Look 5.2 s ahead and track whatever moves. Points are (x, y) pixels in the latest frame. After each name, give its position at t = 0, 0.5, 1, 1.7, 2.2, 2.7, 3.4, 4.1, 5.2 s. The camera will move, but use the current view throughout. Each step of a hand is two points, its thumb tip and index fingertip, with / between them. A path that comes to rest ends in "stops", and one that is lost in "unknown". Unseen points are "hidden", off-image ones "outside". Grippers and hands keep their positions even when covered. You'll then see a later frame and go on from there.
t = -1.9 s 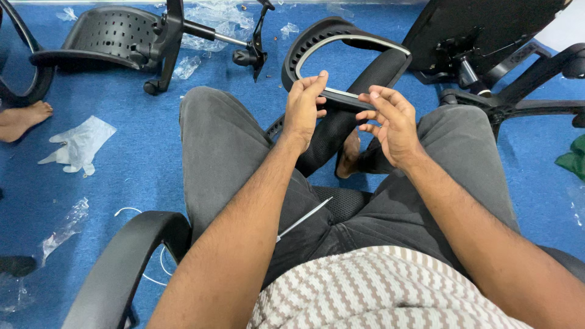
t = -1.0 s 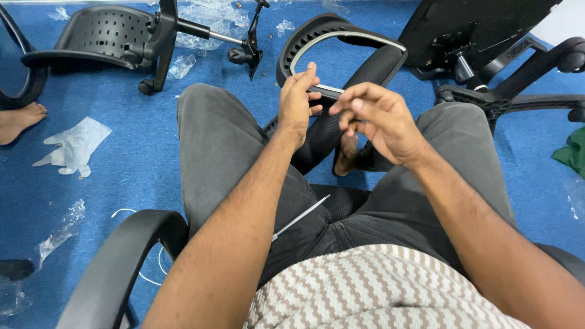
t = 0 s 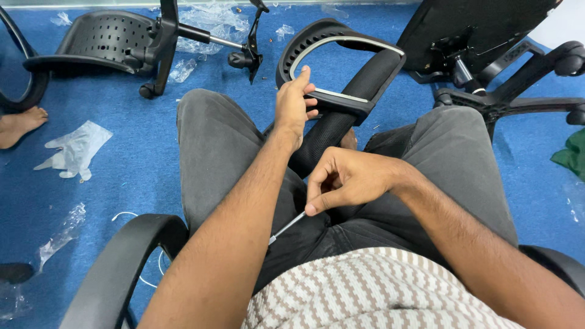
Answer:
black chair seat with loop armrest: (352, 101) (360, 97) (360, 97) (352, 110) (353, 112) (333, 115) (342, 121) (321, 114) (338, 117)
black-handled screwdriver: (278, 235) (327, 138) (345, 107) (388, 120) (381, 136) (377, 142) (385, 130) (346, 120) (362, 118)
left hand: (305, 69)/(307, 81) (344, 103)/(346, 134) (342, 94)/(347, 100) (345, 158)/(310, 130) (326, 145)/(318, 132) (320, 116)/(304, 115) (323, 125)/(306, 112) (287, 124)/(294, 63) (334, 132)/(325, 107)
right hand: (310, 213)/(308, 216) (388, 95)/(384, 109) (347, 135)/(337, 151) (377, 135)/(377, 144) (373, 150)/(372, 159) (372, 157)/(373, 166) (394, 138)/(384, 150) (349, 131)/(348, 135) (368, 129)/(365, 137)

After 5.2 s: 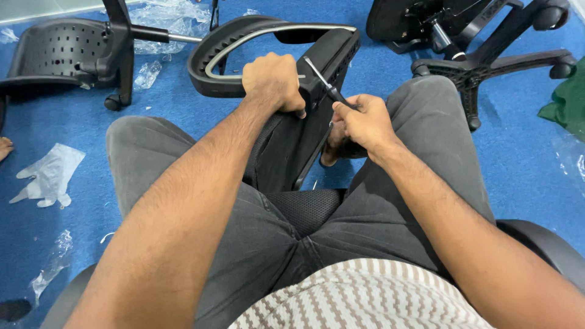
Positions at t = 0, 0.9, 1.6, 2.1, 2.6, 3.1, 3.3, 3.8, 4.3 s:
black-handled screwdriver: (332, 91) (377, 70) (337, 98) (331, 108) (333, 110) (328, 112) stops
left hand: (302, 114)/(287, 89) (314, 111)/(289, 91) (280, 111)/(259, 70) (280, 104)/(256, 77) (274, 86)/(251, 83) stops
right hand: (337, 104)/(337, 113) (377, 84)/(373, 90) (352, 104)/(350, 105) (347, 111)/(345, 111) (348, 113)/(346, 112) (342, 115)/(341, 115) (342, 115)/(342, 114) (341, 111)/(343, 117) (341, 117)/(345, 118)

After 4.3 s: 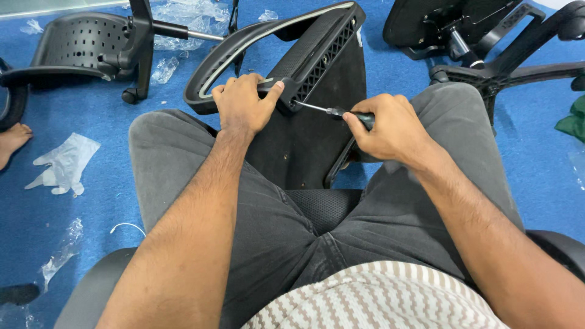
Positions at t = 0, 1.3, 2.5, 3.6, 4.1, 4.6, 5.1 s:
right hand: (349, 118)/(353, 119) (348, 116)/(350, 108) (348, 109)/(343, 114) (363, 111)/(353, 114) (359, 110)/(351, 115) (360, 106)/(350, 120) (353, 110)/(353, 130)

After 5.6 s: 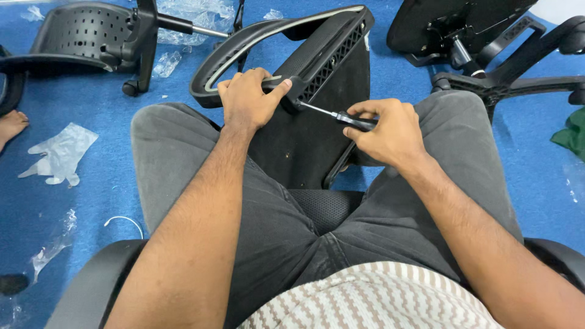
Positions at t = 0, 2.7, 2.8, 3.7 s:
black chair seat with loop armrest: (306, 102) hidden (278, 108) (265, 132)
black-handled screwdriver: (341, 117) (342, 152) (339, 151) (323, 190)
right hand: (349, 130)/(352, 114) (336, 153)/(339, 157) (333, 153)/(336, 156) (324, 183)/(328, 185)

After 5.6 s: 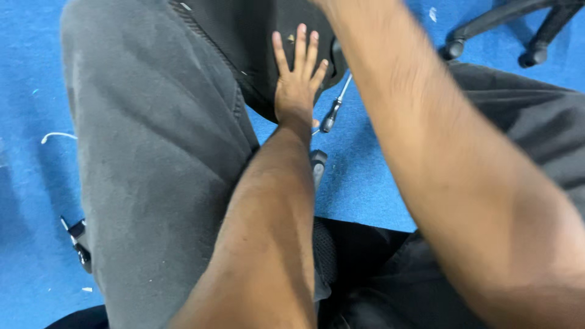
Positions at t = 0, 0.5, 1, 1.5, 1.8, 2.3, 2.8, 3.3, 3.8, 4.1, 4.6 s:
black chair seat with loop armrest: (265, 32) (253, 38) (306, 9) outside outside outside outside outside (457, 48) (465, 51) (422, 32)
larger black-handled screwdriver: hidden hidden hidden outside (449, 94) (361, 218) (343, 205) (363, 162) (401, 200) (534, 176) (550, 96)
left hand: (309, 114)/(328, 62) (313, 107)/(320, 66) (379, 96)/(377, 68) outside outside outside outside (374, 27)/outside (411, 65)/outside (397, 66)/outside (362, 50)/outside

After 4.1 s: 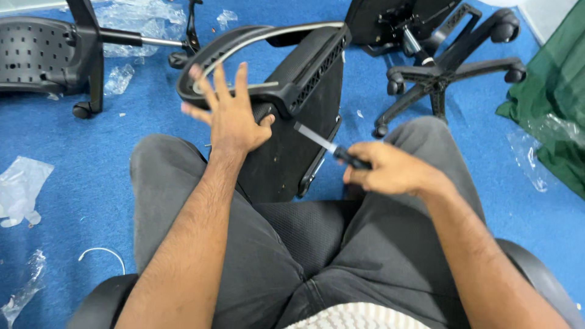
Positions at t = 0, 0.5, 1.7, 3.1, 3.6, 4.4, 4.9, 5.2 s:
larger black-handled screwdriver: (340, 153) (327, 119) (321, 115) (330, 107) (326, 112) (326, 110) (328, 108) (326, 104)
left hand: (271, 123)/(242, 65) (259, 122)/(268, 64) (276, 80)/(255, 75) (281, 83)/(252, 92) (281, 86)/(252, 94) (276, 77)/(249, 85) stops
right hand: (343, 178)/(343, 171) (341, 120)/(333, 121) (335, 110)/(331, 128) (341, 114)/(335, 98) (341, 114)/(341, 116) (338, 118)/(336, 105) (345, 91)/(337, 111) (338, 105)/(340, 106)

